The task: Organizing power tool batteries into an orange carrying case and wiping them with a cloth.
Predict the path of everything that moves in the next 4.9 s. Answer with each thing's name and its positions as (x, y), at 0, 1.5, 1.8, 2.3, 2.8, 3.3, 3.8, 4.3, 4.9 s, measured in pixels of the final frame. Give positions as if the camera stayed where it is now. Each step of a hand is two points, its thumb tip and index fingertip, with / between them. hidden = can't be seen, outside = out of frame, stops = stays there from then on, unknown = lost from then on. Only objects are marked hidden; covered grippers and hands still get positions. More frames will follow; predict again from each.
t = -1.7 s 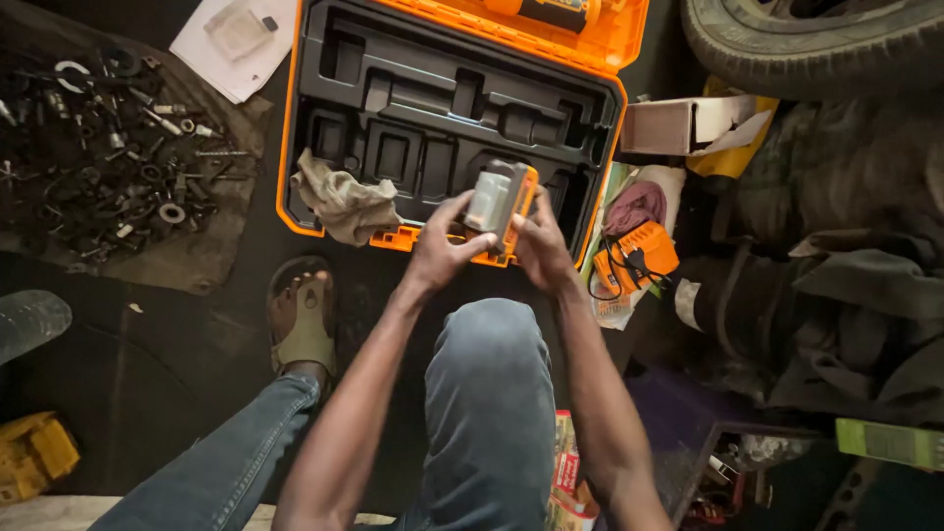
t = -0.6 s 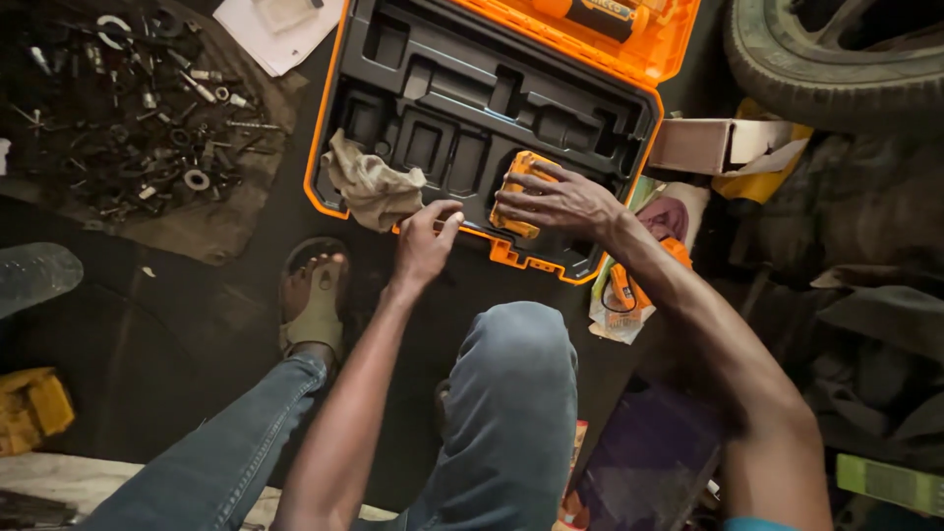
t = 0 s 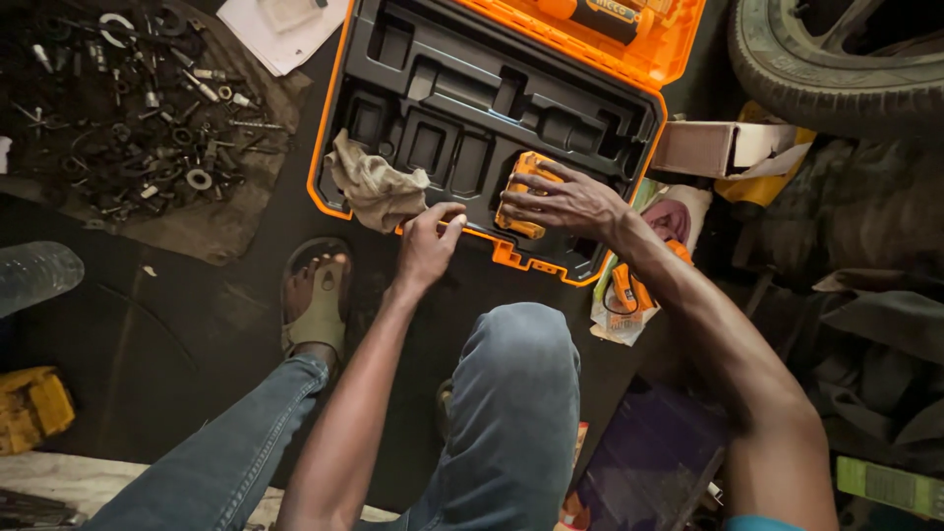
left hand: (461, 215)/(460, 204) (506, 237)/(496, 202) (501, 236)/(498, 208) (493, 223)/(493, 206) (490, 224)/(492, 206) (495, 227)/(495, 208) (493, 230)/(498, 201) (491, 243)/(507, 217) (485, 213)/(491, 202)
right hand: (554, 217)/(502, 207) (540, 216)/(553, 202) (522, 231)/(544, 210) (524, 236)/(546, 210) (524, 239)/(543, 214) (525, 239)/(542, 215) (529, 243)/(548, 216) (517, 231)/(554, 182) (548, 239)/(549, 178)

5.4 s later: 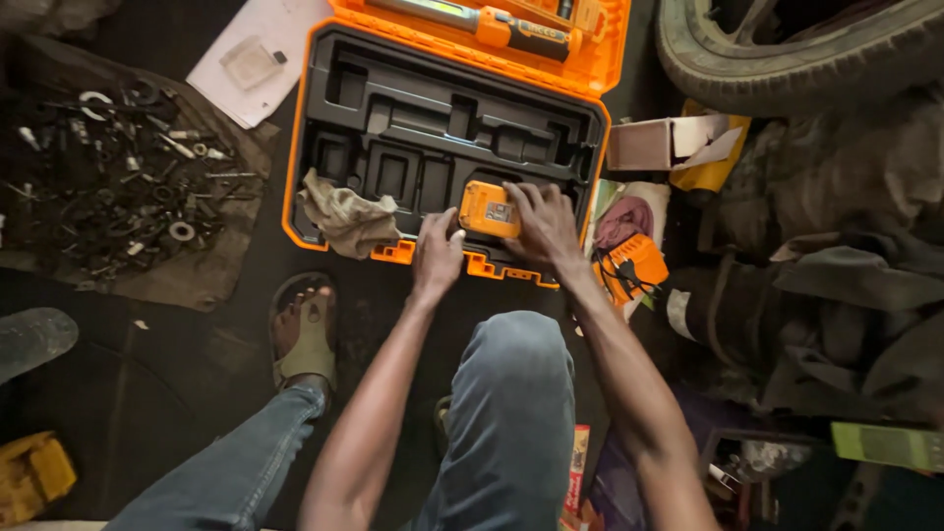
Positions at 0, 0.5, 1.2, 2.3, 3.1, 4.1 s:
left hand: (457, 234)/(453, 208) (477, 237)/(472, 200) (471, 241)/(475, 198) (466, 234)/(462, 201) (472, 242)/(466, 213) (471, 236)/(469, 214)
right hand: (508, 243)/(510, 182) (480, 241)/(509, 222) (497, 252)/(503, 231) (495, 248)/(500, 230) (506, 243)/(517, 212) (507, 240)/(515, 207)

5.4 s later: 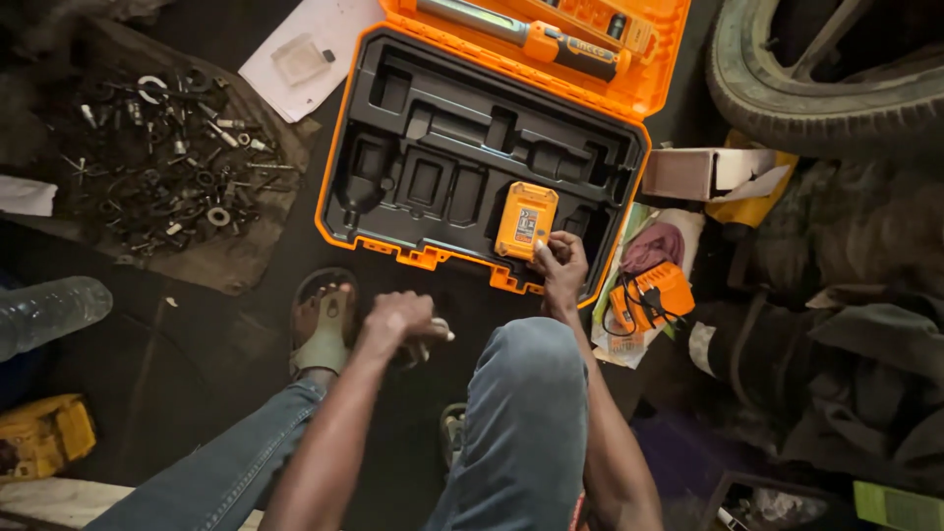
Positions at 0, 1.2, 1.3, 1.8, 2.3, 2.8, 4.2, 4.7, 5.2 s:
orange and gray tool battery: (525, 221) (581, 259) (574, 255) (504, 265) (535, 264) (596, 257) (575, 250) stops
beige wiping cloth: (419, 338) (446, 341) (446, 340) (448, 339) hidden hidden hidden hidden hidden
left hand: (445, 338)/(423, 320) (477, 311)/(460, 310) (476, 311)/(459, 309) (474, 313)/(461, 308) (511, 311)/(492, 271) (512, 318)/(502, 282) (509, 322)/(493, 300) stops
right hand: (540, 244)/(551, 236) (576, 272)/(585, 239) (561, 268)/(581, 238) (484, 275)/(525, 238) (547, 274)/(544, 237) (616, 258)/(606, 258) (572, 251)/(597, 249) stops

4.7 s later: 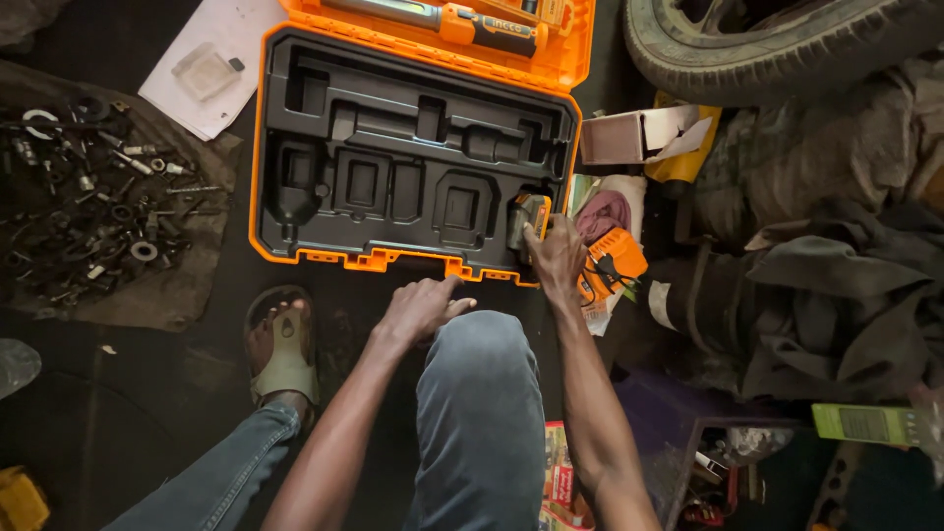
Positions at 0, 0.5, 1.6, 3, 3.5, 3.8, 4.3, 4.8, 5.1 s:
orange and gray tool battery: (529, 221) (526, 219) (526, 220) (526, 225) (529, 221) (530, 214) (549, 218) (543, 212) (511, 209)
beige wiping cloth: hidden hidden (421, 317) (417, 287) (420, 284) stops
left hand: (473, 303)/(455, 285) (474, 302)/(455, 287) (432, 282)/(409, 281) (425, 255)/(399, 255) (425, 253)/(401, 254) stops
right hand: (527, 226)/(551, 222) (524, 224)/(552, 219) (520, 241)/(549, 230) (536, 254)/(543, 245) (524, 240)/(549, 218) (515, 220)/(547, 190) (571, 222)/(581, 202) (595, 223)/(551, 177) (539, 213)/(519, 182)

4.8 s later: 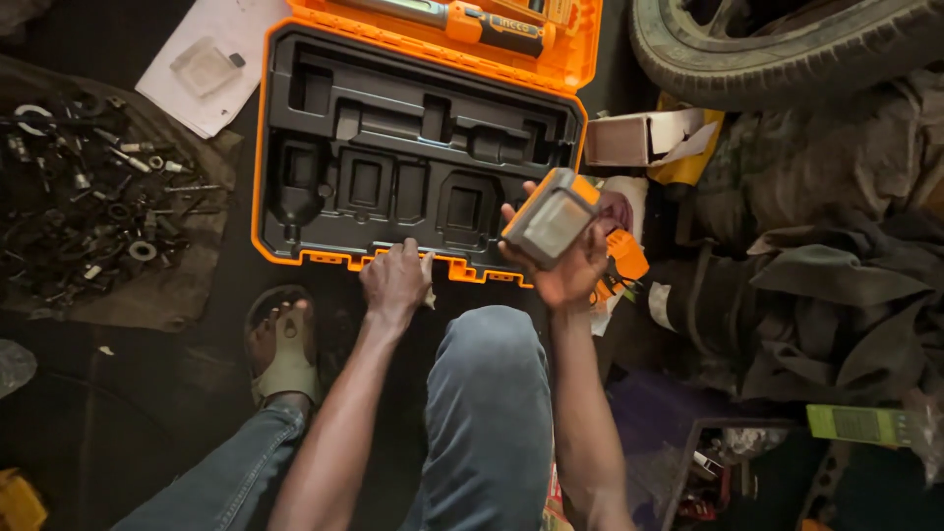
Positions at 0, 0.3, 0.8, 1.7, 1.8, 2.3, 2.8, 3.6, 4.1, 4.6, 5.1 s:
orange and gray tool battery: (552, 217) (518, 212) (488, 208) (471, 204) (470, 204) (471, 205) (470, 204) (470, 207) stops
left hand: (432, 255)/(411, 254) (433, 253)/(412, 253) (434, 253)/(411, 253) (433, 253)/(414, 253) (433, 253)/(414, 253) (433, 252)/(415, 254) (434, 252)/(415, 253) (433, 251)/(414, 253) (433, 253)/(414, 255) (432, 251)/(414, 254) (450, 254)/(436, 239)
right hand: (604, 228)/(560, 182) (547, 217)/(526, 186) (469, 205)/(512, 172) (448, 197)/(493, 171) (449, 198)/(493, 171) (446, 198)/(495, 171) (446, 196)/(493, 170) (445, 242)/(474, 215) (447, 246)/(478, 220) (476, 255)/(499, 220) (488, 254)/(492, 232)

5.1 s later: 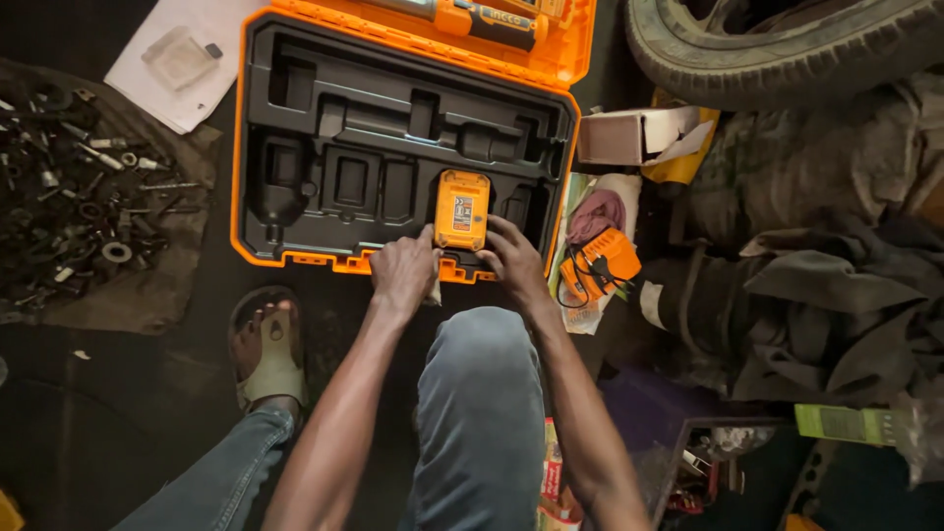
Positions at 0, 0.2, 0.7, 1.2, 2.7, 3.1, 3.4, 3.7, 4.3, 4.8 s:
orange and gray tool battery: (462, 209) (461, 209) (462, 208) (468, 209) (469, 205) (473, 205) (497, 206) (494, 199) (468, 197) (468, 196)
beige wiping cloth: (434, 291) (432, 289) (433, 287) (434, 279) (434, 274) (438, 273) (464, 287) (447, 283) (434, 294) (434, 293)
left hand: (441, 253)/(426, 237) (439, 248)/(424, 239) (447, 247)/(425, 235) (451, 245)/(438, 223) (447, 243)/(434, 211) (449, 239)/(440, 207) (472, 249)/(462, 206) (450, 251)/(440, 234) (430, 255)/(429, 231) (430, 252)/(428, 233)
right hand: (479, 253)/(484, 230) (479, 253)/(485, 234) (478, 246)/(484, 236) (481, 242)/(489, 230) (479, 241)/(493, 231) (484, 241)/(499, 221) (486, 217)/(514, 193) (483, 229)/(512, 167) (492, 214)/(443, 205) (491, 212)/(440, 207)

